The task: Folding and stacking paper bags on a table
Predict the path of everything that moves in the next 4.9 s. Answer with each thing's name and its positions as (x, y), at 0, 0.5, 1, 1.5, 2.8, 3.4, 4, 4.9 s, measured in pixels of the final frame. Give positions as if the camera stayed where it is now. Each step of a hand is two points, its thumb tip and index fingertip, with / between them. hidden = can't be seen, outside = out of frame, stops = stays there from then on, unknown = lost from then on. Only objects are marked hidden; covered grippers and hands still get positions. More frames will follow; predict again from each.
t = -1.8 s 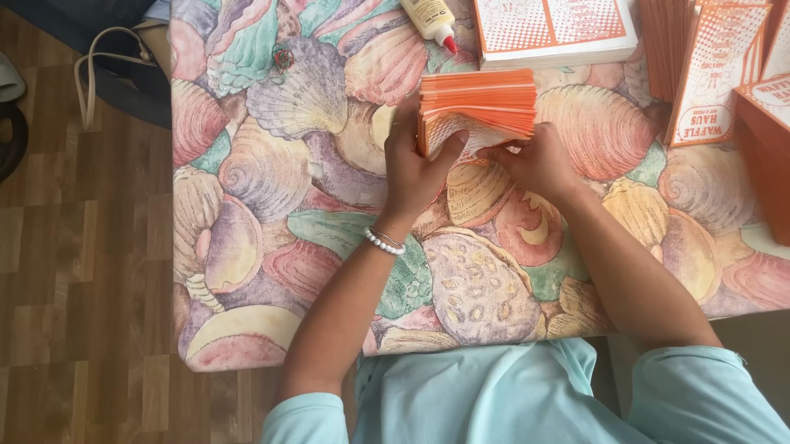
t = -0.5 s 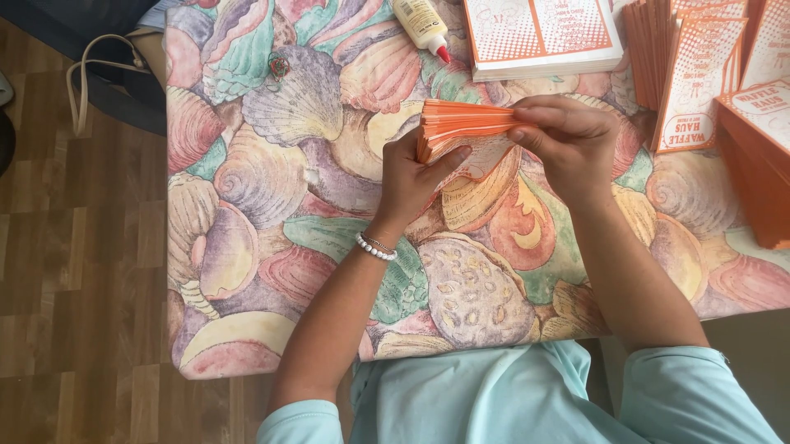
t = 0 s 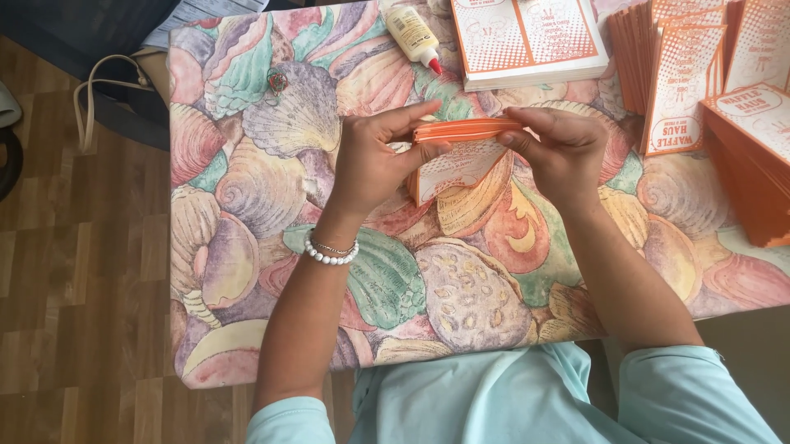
thin green rubber band: hidden hidden hidden hidden hidden (299, 68) (415, 96) (502, 98)
left hand: (445, 148)/(441, 106) (444, 142)/(445, 125) (448, 142)/(444, 121) (444, 139)/(442, 121) (316, 83)/(312, 80) (261, 54)/(296, 45) (464, 185)/(436, 93) (453, 150)/(457, 98)
right hand: (496, 138)/(511, 113) (490, 125)/(487, 116) (482, 159)/(481, 89) (458, 136)/(457, 124) (459, 131)/(462, 123) (460, 131)/(461, 125) (459, 133)/(460, 126) (516, 85)/(525, 89)

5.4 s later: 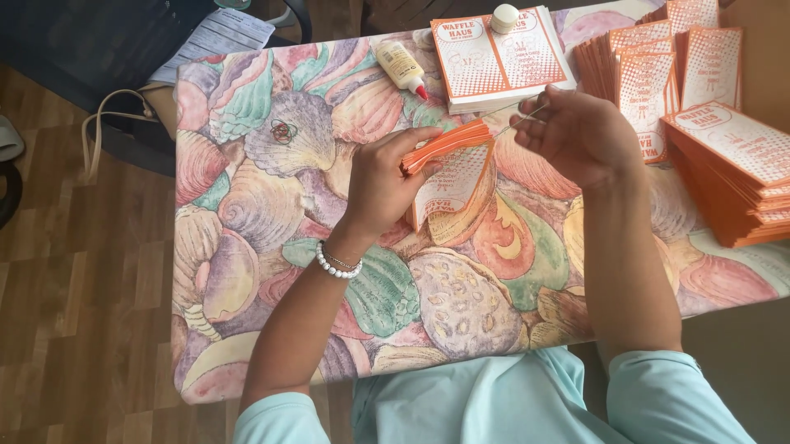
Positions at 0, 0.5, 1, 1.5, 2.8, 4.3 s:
bundle of folded orange paper bags: (451, 170) (458, 176) (446, 157) (449, 156) (441, 182) (428, 148)
thin green rubber band: (518, 113) (500, 139) hidden hidden hidden (431, 154)
left hand: (442, 163)/(444, 130) (451, 174)/(461, 148) (447, 157)/(436, 100) (422, 188)/(419, 182) (427, 185)/(421, 183) (416, 172)/(403, 158)
right hand: (550, 96)/(547, 109) (509, 99)/(509, 110) (468, 195)/(472, 105) (456, 195)/(460, 146) (429, 169)/(418, 128) (448, 158)/(446, 134)

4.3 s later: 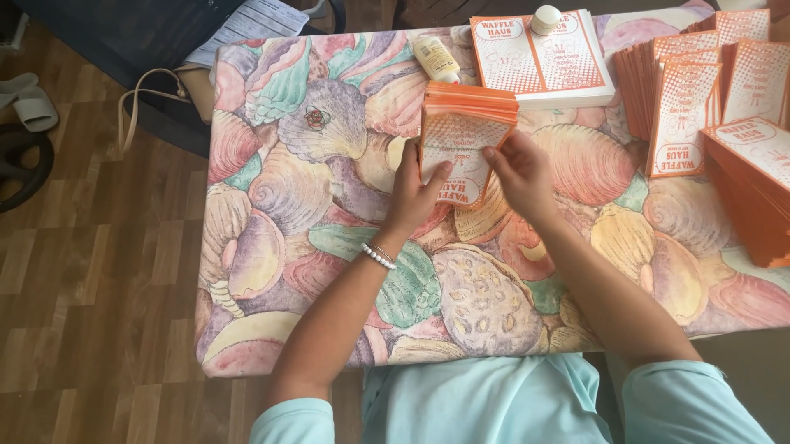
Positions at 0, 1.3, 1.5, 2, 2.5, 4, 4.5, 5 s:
bundle of folded orange paper bags: (464, 142) (472, 142) (471, 139) (471, 143) (470, 139) (461, 142) (256, 78) (268, 102)
thin green rubber band: (467, 148) hidden hidden hidden hidden hidden (269, 72) (267, 96)
small clump of rubber bands: (315, 118) (315, 118) (315, 118) (315, 118) (315, 118) (315, 118) (337, 101) (357, 85)
left hand: (451, 164)/(439, 150) (440, 167)/(435, 151) (440, 168)/(434, 151) (429, 164)/(419, 135) (436, 164)/(434, 151) (426, 159)/(427, 149) (239, 92)/(236, 83) (248, 110)/(255, 99)
right hand: (482, 153)/(483, 129) (486, 162)/(483, 156) (494, 156)/(489, 151) (493, 152)/(489, 151) (480, 171)/(483, 160) (478, 155)/(479, 149) (361, 111)/(364, 81) (368, 89)/(348, 88)

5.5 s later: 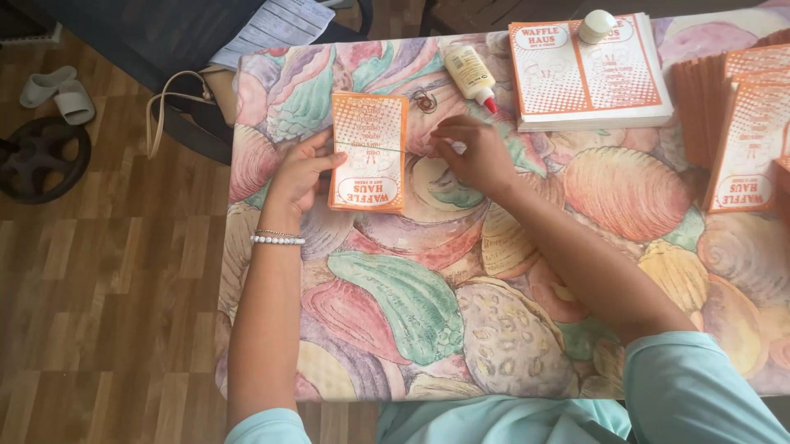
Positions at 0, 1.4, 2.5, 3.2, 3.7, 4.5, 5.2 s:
bundle of folded orange paper bags: (369, 150) (359, 175) (373, 159) stops
batch of unfolded printed sheets: (586, 67) (586, 67) (586, 67) (580, 68) (583, 68) (564, 71) outside
small white jar: (595, 26) (595, 26) (595, 26) (595, 26) (595, 26) (593, 32) (610, 36)
left hand: (348, 156)/(339, 129) (439, 144)/(387, 73) (540, 204)/(544, 193) (544, 120)/(541, 71) (550, 106)/(542, 92) (544, 101)/(541, 96) outside
right hand: (436, 142)/(431, 137) (580, 133)/(577, 97) outside (554, 102)/(558, 102) (584, 89)/(600, 83) (575, 41)/(597, 12) (594, 47)/(610, 50)

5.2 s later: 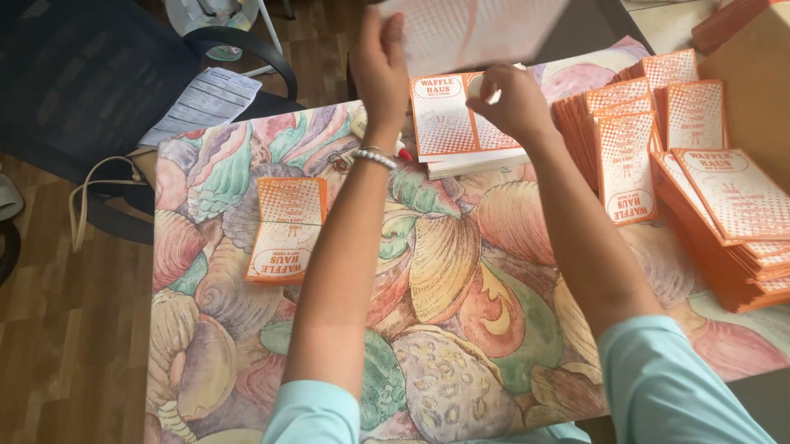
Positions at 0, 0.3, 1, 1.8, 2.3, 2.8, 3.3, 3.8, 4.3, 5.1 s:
batch of unfolded printed sheets: (472, 27) (392, 92) (433, 215) (434, 241) (439, 240) (445, 235) (449, 240) (452, 239) (446, 240) (445, 236)
left hand: (393, 17)/(400, 19) (343, 74)/(351, 77) (357, 192)/(360, 188) (365, 235)/(367, 224) (365, 236)/(368, 233) (380, 234)/(378, 227) (378, 244)/(374, 232) (394, 244)/(393, 243) (406, 255)/(376, 231) (381, 240)/(384, 237)
right hand: (475, 100)/(488, 102) (483, 108)/(501, 88) (470, 195)/(481, 175) (484, 234)/(501, 182) (484, 249)/(509, 176) (490, 224)/(501, 201) (483, 256)/(512, 190) (472, 246)/(491, 208) (479, 234)/(498, 206) (475, 244)/(492, 219)

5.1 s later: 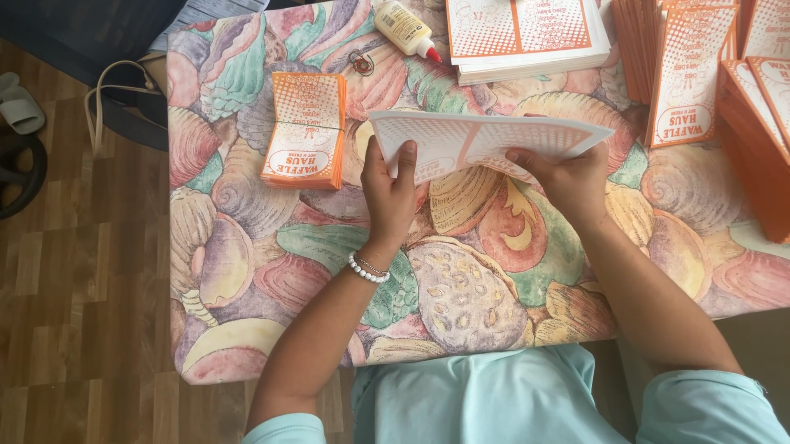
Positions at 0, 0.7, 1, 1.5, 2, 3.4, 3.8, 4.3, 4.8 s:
batch of unfolded printed sheets: (475, 143) (473, 141) (473, 142) (478, 139) (479, 139) (485, 145) (486, 147) (483, 164) (498, 199)
left hand: (406, 139)/(409, 138) (391, 141)/(397, 142) (405, 143)/(409, 145) (405, 146)/(403, 152) (406, 149)/(402, 149) (416, 151)/(423, 149) (415, 149)/(417, 152) (428, 159)/(429, 155) (438, 203)/(432, 193)
right hand: (506, 158)/(528, 130) (518, 147)/(545, 124) (512, 150)/(541, 130) (522, 149)/(545, 130) (525, 152)/(541, 135) (515, 161)/(530, 146) (527, 152)/(541, 138) (518, 114)/(610, 50) (465, 136)/(468, 139)

